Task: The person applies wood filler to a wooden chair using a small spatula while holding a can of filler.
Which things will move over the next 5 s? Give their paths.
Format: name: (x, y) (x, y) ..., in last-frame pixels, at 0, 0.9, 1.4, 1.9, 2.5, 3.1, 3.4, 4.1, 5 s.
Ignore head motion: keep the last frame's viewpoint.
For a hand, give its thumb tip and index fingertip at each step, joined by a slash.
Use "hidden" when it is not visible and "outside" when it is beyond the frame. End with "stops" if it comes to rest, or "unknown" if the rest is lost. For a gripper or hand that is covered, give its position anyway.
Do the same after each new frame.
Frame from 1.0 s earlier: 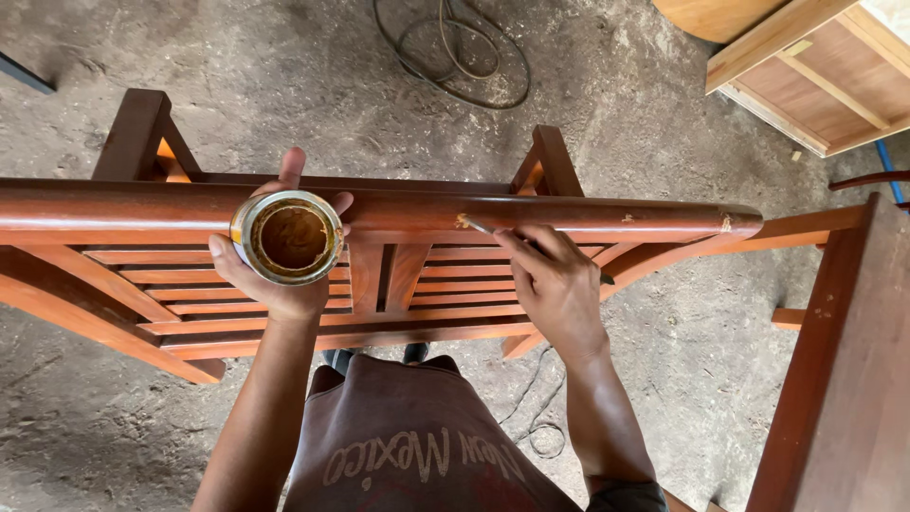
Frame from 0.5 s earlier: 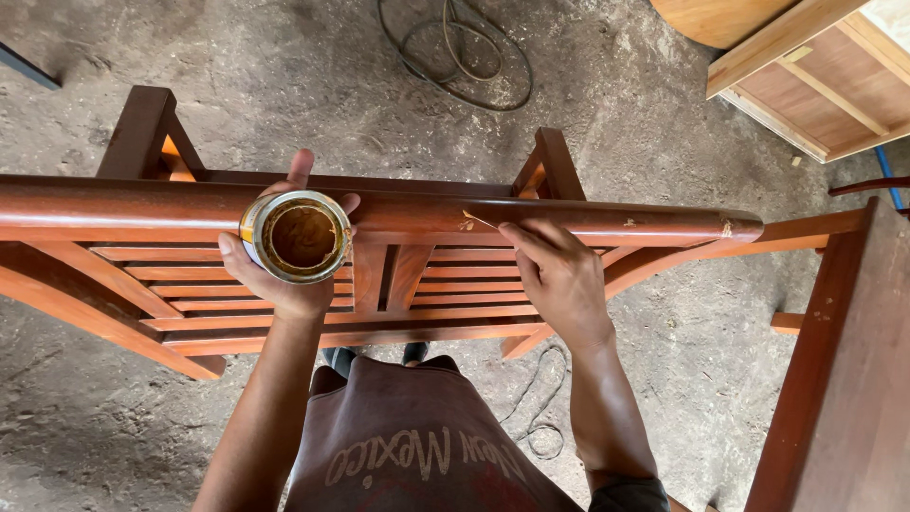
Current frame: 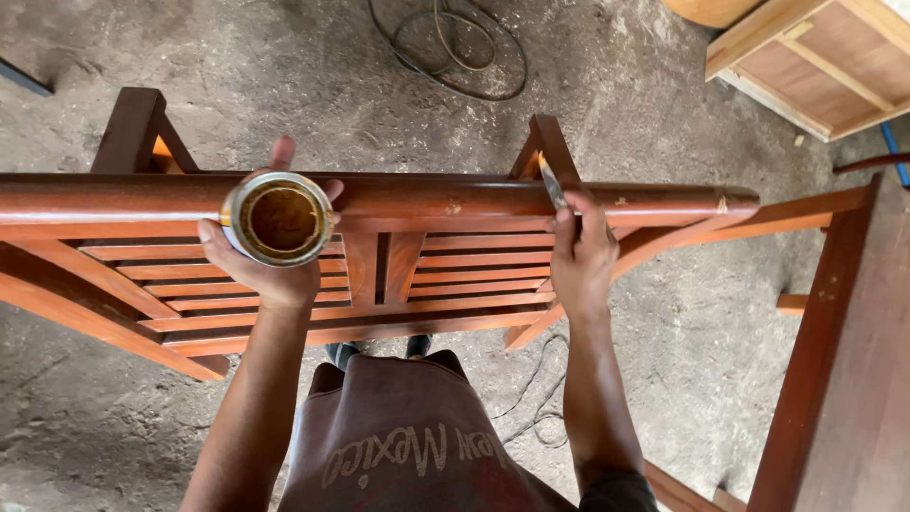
can of wood filler: (280, 219) (239, 100) (287, 157) (230, 200) (151, 194) (202, 238) (341, 236) (338, 312) (325, 384)
small metal spatula: (552, 185) (497, 93) (479, 73) (520, 56) (524, 75) (555, 123) (656, 175) (633, 231) (593, 302)
reddish wooden slat-back bench chair: (382, 263) (393, 202) (425, 197) (459, 170) (386, 194) (368, 293) (422, 310) (424, 357) (391, 397)
left hand: (192, 221)/(273, 166) (181, 114)/(283, 82) (239, 151)/(322, 141) (189, 182)/(247, 156) (90, 204)/(174, 170) (126, 283)/(165, 228) (279, 261)/(313, 224) (285, 336)/(313, 302) (285, 400)/(315, 360)
right hand: (566, 210)/(570, 195) (514, 120)/(519, 104) (497, 101)/(503, 84) (536, 83)/(542, 68) (537, 80)/(535, 66) (571, 145)/(569, 141) (665, 199)/(652, 182) (643, 246)/(640, 249) (594, 314)/(598, 313)

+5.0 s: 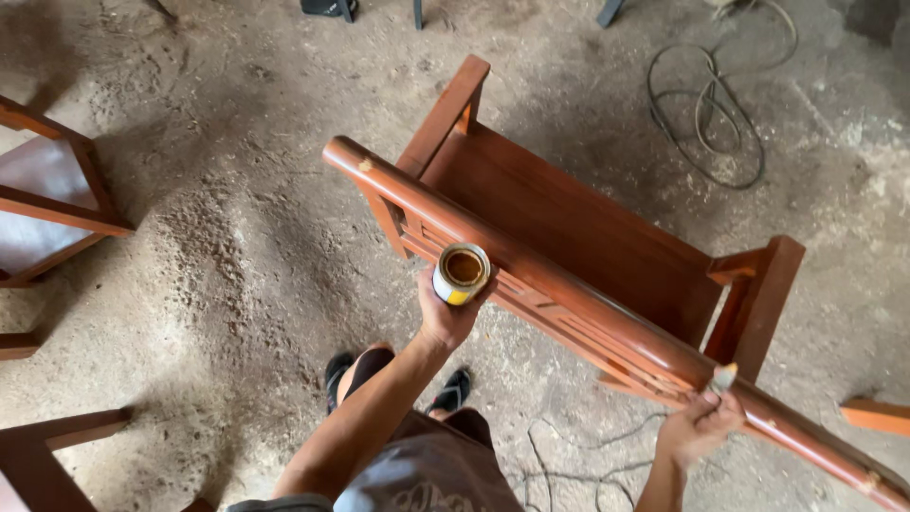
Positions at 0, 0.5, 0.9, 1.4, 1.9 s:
can of wood filler: (461, 273) (392, 296) (354, 258) (286, 174) (293, 148)
small metal spatula: (722, 380) (561, 373) (410, 282) outside outside
reddish wooden slat-back bench chair: (547, 302) (530, 272) stops
left hand: (427, 263)/(465, 250) (368, 276)/(414, 280) (331, 237)/(372, 246) (271, 152)/(305, 164) (278, 125)/(309, 134)
right hand: (714, 390)/(719, 393) (557, 374)/(568, 364) (427, 282)/(423, 268) outside (280, 19)/(288, 0)

